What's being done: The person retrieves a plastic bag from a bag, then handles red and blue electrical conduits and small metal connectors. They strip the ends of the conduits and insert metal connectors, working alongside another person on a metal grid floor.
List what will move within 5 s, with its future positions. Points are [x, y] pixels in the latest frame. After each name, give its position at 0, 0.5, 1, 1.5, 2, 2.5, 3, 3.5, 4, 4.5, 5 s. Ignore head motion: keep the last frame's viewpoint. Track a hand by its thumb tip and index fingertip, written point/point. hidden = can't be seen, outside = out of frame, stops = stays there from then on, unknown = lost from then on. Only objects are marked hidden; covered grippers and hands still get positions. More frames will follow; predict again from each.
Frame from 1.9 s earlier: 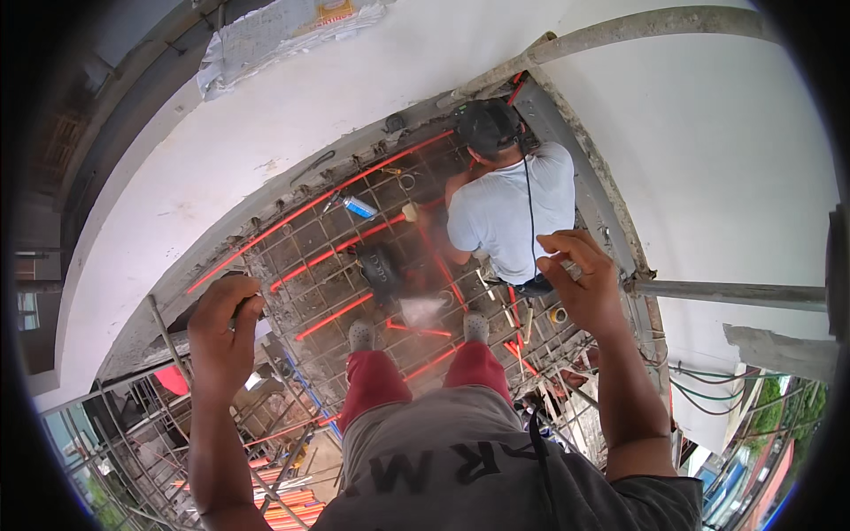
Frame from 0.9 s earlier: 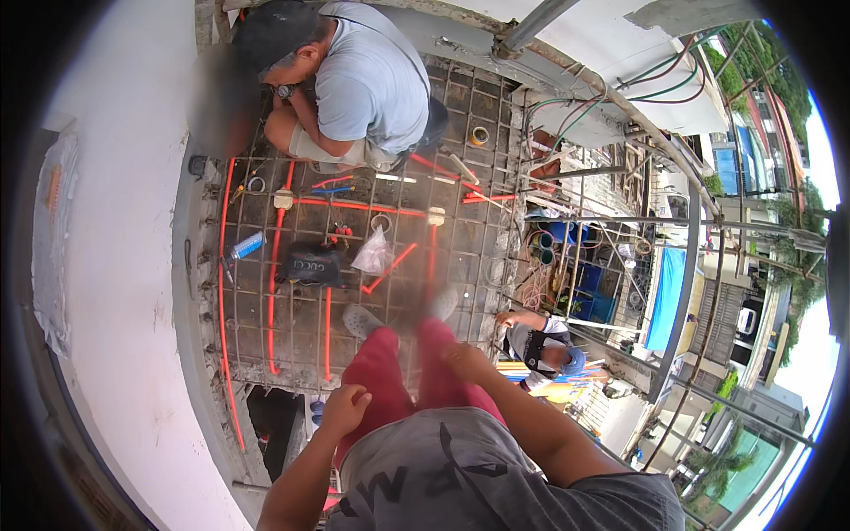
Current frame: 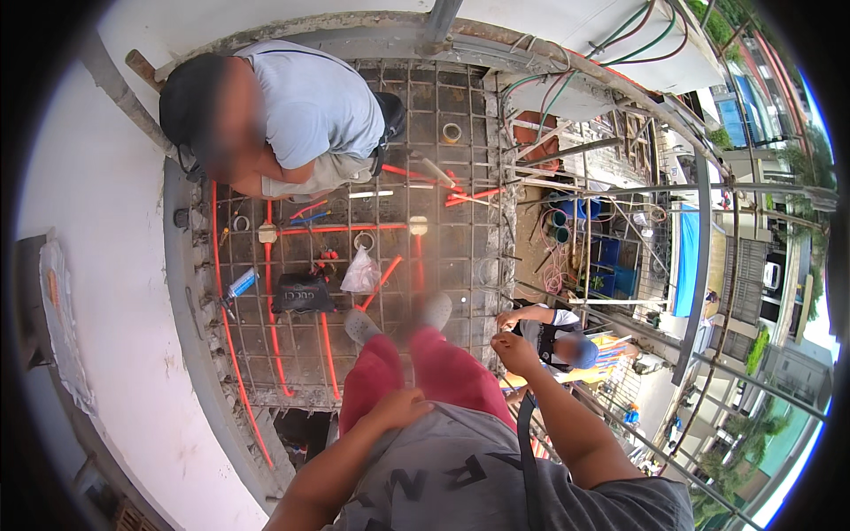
black pouch with pink trim: [301, 293] [301, 293] [305, 291] [300, 285] [314, 298] [323, 280] [336, 270] [333, 268] [303, 282] [326, 296] [331, 296]
left hand: [431, 407]/[422, 402] [298, 319]/[296, 320] [288, 290]/[293, 292] [298, 286]/[297, 281] [315, 306]/[311, 301] [319, 279]/[318, 280] [343, 270]/[346, 266] [341, 266]/[336, 259] [298, 277]/[301, 276] [322, 289]/[325, 285] [324, 301]/[327, 297]
right hand: [493, 343]/[496, 340] [357, 294]/[360, 293] [341, 289]/[346, 279] [313, 281]/[315, 274] [312, 287]/[316, 286] [327, 273]/[328, 266] [353, 279]/[359, 264] [342, 286]/[348, 285] [341, 284]/[346, 285] [333, 295]/[342, 290] [338, 296]/[344, 295]

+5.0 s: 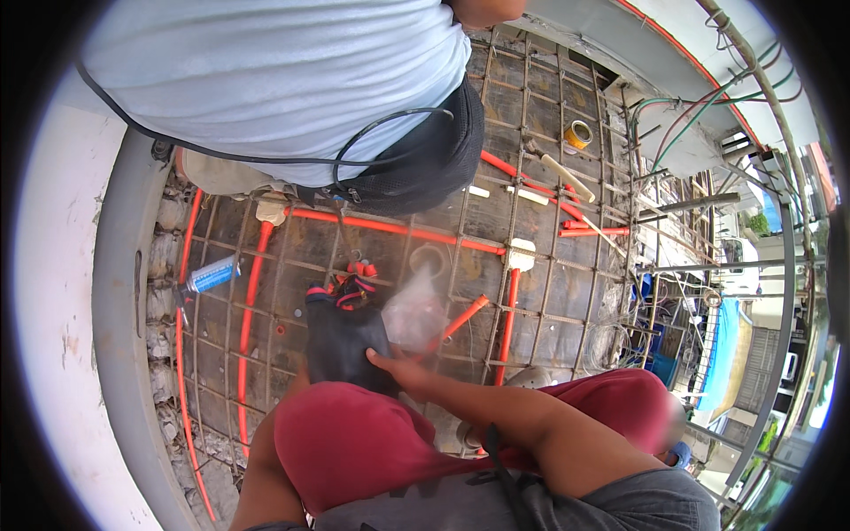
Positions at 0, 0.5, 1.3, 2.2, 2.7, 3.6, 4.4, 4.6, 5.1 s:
black pouch with pink trim: [345, 339] [356, 340] [353, 336] [345, 311] [352, 313] [354, 328] [364, 320] stops
left hand: [329, 349]/[336, 341] [339, 345]/[345, 337] [343, 350]/[350, 342] [350, 356]/[346, 341] [342, 326]/[343, 321] [351, 298]/[341, 302] [339, 313]/[339, 302] stops
right hand: [366, 347]/[375, 345] [389, 329]/[382, 343] [369, 327]/[384, 325] [359, 309]/[371, 295] [376, 346]/[370, 343] [382, 299]/[382, 292] [374, 345]/[366, 329] [380, 348]/[373, 334] [365, 327]/[363, 314]

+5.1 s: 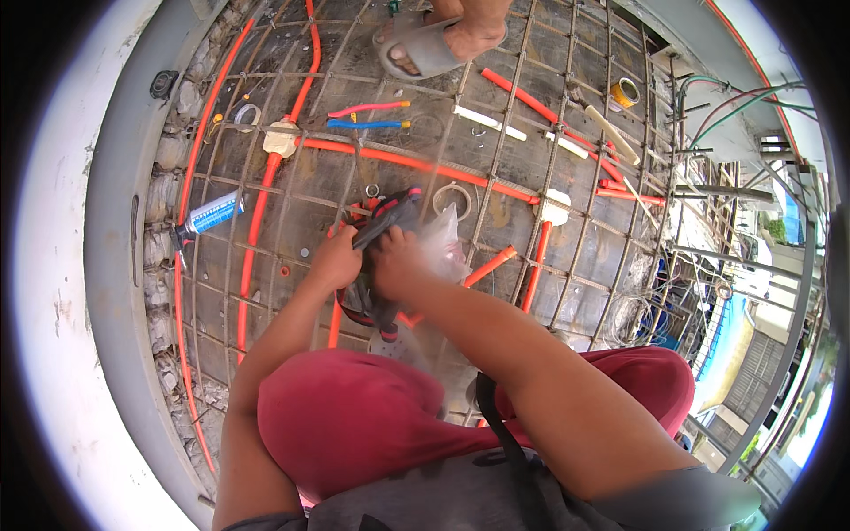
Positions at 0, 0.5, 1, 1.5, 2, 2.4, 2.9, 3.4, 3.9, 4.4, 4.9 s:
black pouch with pink trim: [375, 262] [378, 265] [370, 264] [373, 265] [365, 273] [364, 274] [361, 278] [362, 274] [360, 276] [374, 273] [369, 266]
right hand: [379, 271]/[379, 256] [397, 291]/[396, 283] [380, 278]/[383, 271] [383, 265]/[390, 260] [376, 250]/[379, 248] [369, 256]/[368, 252] [369, 255]/[370, 253] [372, 252]/[373, 245] [369, 251]/[369, 245] [386, 238]/[381, 236] [362, 249]/[365, 246]

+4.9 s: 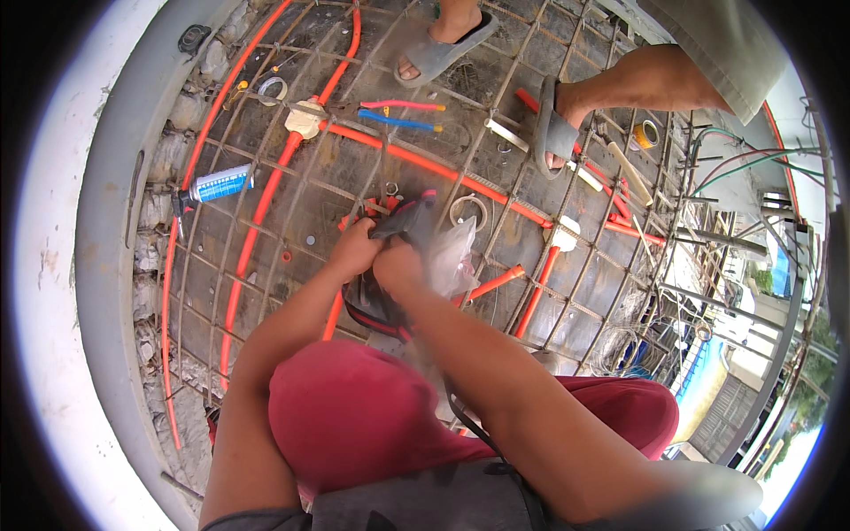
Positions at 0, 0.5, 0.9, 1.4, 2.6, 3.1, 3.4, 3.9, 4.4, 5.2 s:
left hand: [382, 240]/[376, 229] [373, 257]/[367, 240] [390, 249]/[379, 230] [401, 246]/[386, 240] [384, 253]/[380, 229] [372, 250]/[371, 229] [371, 250]/[371, 230] [379, 244]/[378, 225] [377, 244]/[377, 226] [377, 253]/[382, 237]
right hand: [385, 247]/[386, 245] [380, 265]/[387, 267] [396, 250]/[401, 253] [403, 260]/[402, 257] [401, 267]/[412, 268] [405, 273]/[404, 267] [396, 266]/[398, 261] [412, 272]/[401, 270] [397, 256]/[401, 255] [397, 250]/[399, 251]

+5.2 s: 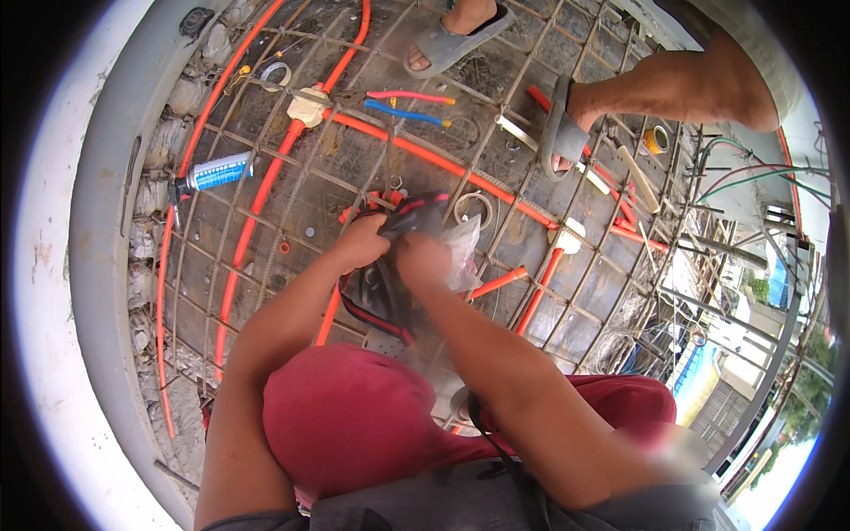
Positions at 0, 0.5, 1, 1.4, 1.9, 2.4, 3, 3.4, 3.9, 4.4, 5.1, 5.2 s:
black pouch with pink trim: [386, 271] [413, 265] [439, 266] [424, 253] [417, 259] [415, 273] [427, 263] [412, 264] [407, 263] [398, 264] stops
small metal connector: hidden hidden [523, 234] [553, 200] hidden hidden hidden hidden hidden hidden hidden hidden
left hand: [383, 247]/[389, 230] [418, 249]/[388, 216] [461, 322]/[463, 269] [445, 352]/[435, 320] [447, 324]/[435, 301] [459, 270]/[457, 263] [411, 257]/[411, 232] [391, 235]/[390, 208] [391, 247]/[383, 224] [385, 245]/[387, 228] [384, 244]/[378, 222] [387, 244]/[380, 221]
right hand: [404, 244]/[406, 246] [469, 234]/[456, 235] [557, 211]/[510, 199] [595, 183]/[543, 165] [557, 192]/[507, 186] [498, 231]/[442, 227] [445, 259]/[464, 255] [444, 254]/[454, 250] [441, 259]/[450, 248] [417, 264]/[415, 255] [423, 271]/[414, 257] [425, 272]/[416, 256]

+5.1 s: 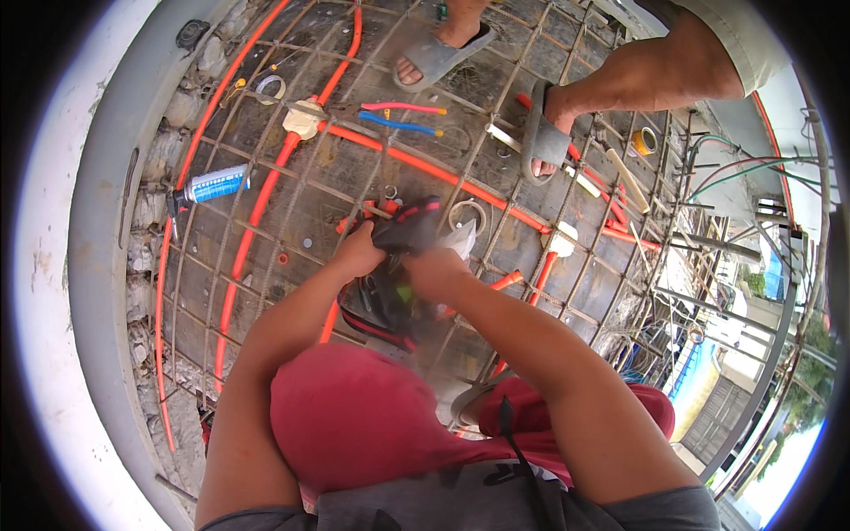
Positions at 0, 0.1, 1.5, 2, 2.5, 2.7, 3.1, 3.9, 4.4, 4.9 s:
left hand: [381, 253]/[373, 232] [383, 252]/[376, 231] [380, 238]/[384, 223] [385, 244]/[382, 222] [389, 241]/[394, 224] [384, 243]/[390, 224] [383, 241]/[391, 219] [382, 246]/[372, 230] [373, 243]/[367, 231] [369, 245]/[364, 235]
right hand: [419, 278]/[410, 265] [421, 278]/[412, 264] [402, 271]/[402, 242] [424, 266]/[419, 243] [418, 252]/[419, 250] [415, 247]/[413, 244] [410, 266]/[408, 267] [393, 251]/[399, 248] [387, 248]/[393, 249] [388, 252]/[392, 253]

